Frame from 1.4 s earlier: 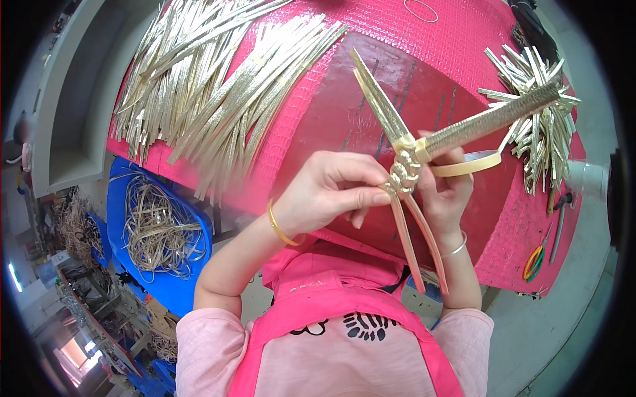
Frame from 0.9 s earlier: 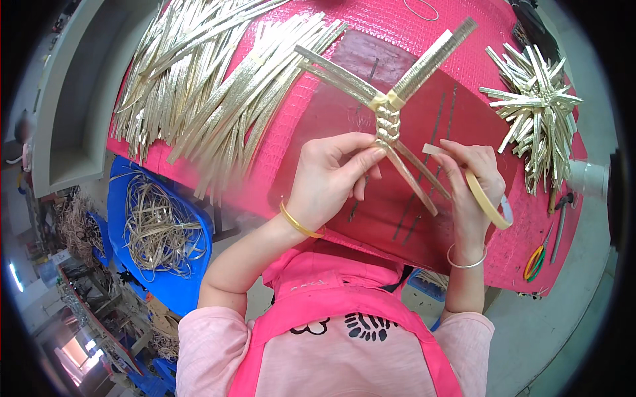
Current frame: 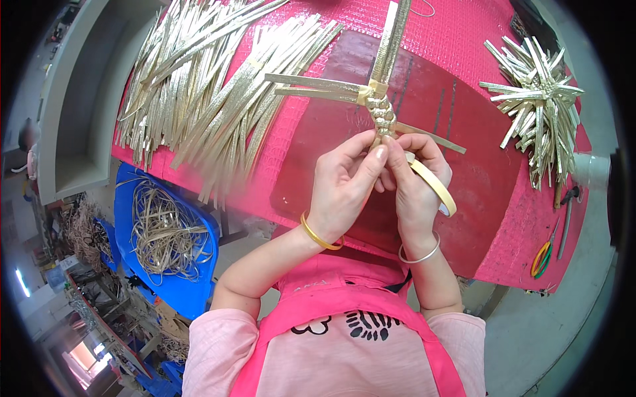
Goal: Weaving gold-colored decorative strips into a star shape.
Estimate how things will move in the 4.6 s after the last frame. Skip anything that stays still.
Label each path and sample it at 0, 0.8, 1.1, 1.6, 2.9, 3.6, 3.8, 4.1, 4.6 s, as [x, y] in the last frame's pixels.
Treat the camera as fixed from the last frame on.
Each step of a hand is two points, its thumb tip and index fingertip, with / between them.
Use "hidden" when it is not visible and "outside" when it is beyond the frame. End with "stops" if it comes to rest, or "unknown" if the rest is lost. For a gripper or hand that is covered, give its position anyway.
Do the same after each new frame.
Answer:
woven gold strip piece: [382, 112] [423, 132] [416, 146] [393, 120] [395, 147] [388, 131] [394, 132] [392, 137] [395, 137]
roll of yellow tape: [432, 186] [444, 182] [436, 185] [439, 172] [460, 162] [436, 162] [458, 203] [440, 192] [435, 191]
left hand: [379, 149]/[389, 134] [380, 159]/[387, 136] [375, 158]/[391, 154] [377, 160]/[372, 142] [359, 144]/[354, 133] [375, 149]/[383, 150] [374, 145]/[384, 148] [376, 152]/[387, 149] [373, 157]/[384, 152]
right hand: [389, 142]/[392, 147] [398, 157]/[401, 142] [394, 172]/[398, 152] [386, 149]/[387, 139] [401, 139]/[415, 135] [396, 129]/[402, 128] [425, 163]/[416, 165] [397, 158]/[392, 137] [387, 155]/[413, 124]

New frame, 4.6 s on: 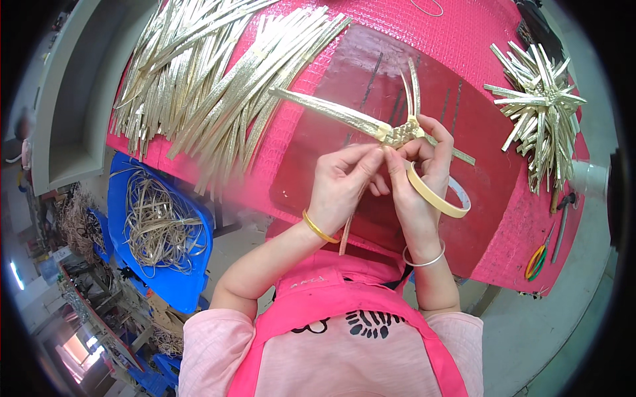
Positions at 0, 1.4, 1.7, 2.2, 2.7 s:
woven gold strip piece: [401, 134] [388, 131] [394, 129] [405, 132] [386, 132]
roll of yellow tape: [439, 191] [439, 178] [446, 187] [440, 183] [459, 145]
left hand: [378, 153]/[389, 148] [377, 169]/[379, 146] [381, 162]/[383, 144] [396, 159]/[404, 146] [378, 164]/[381, 153]
right hand: [392, 151]/[420, 122] [388, 157]/[398, 153] [391, 154]/[399, 160] [426, 154]/[414, 158] [433, 168]/[426, 154]

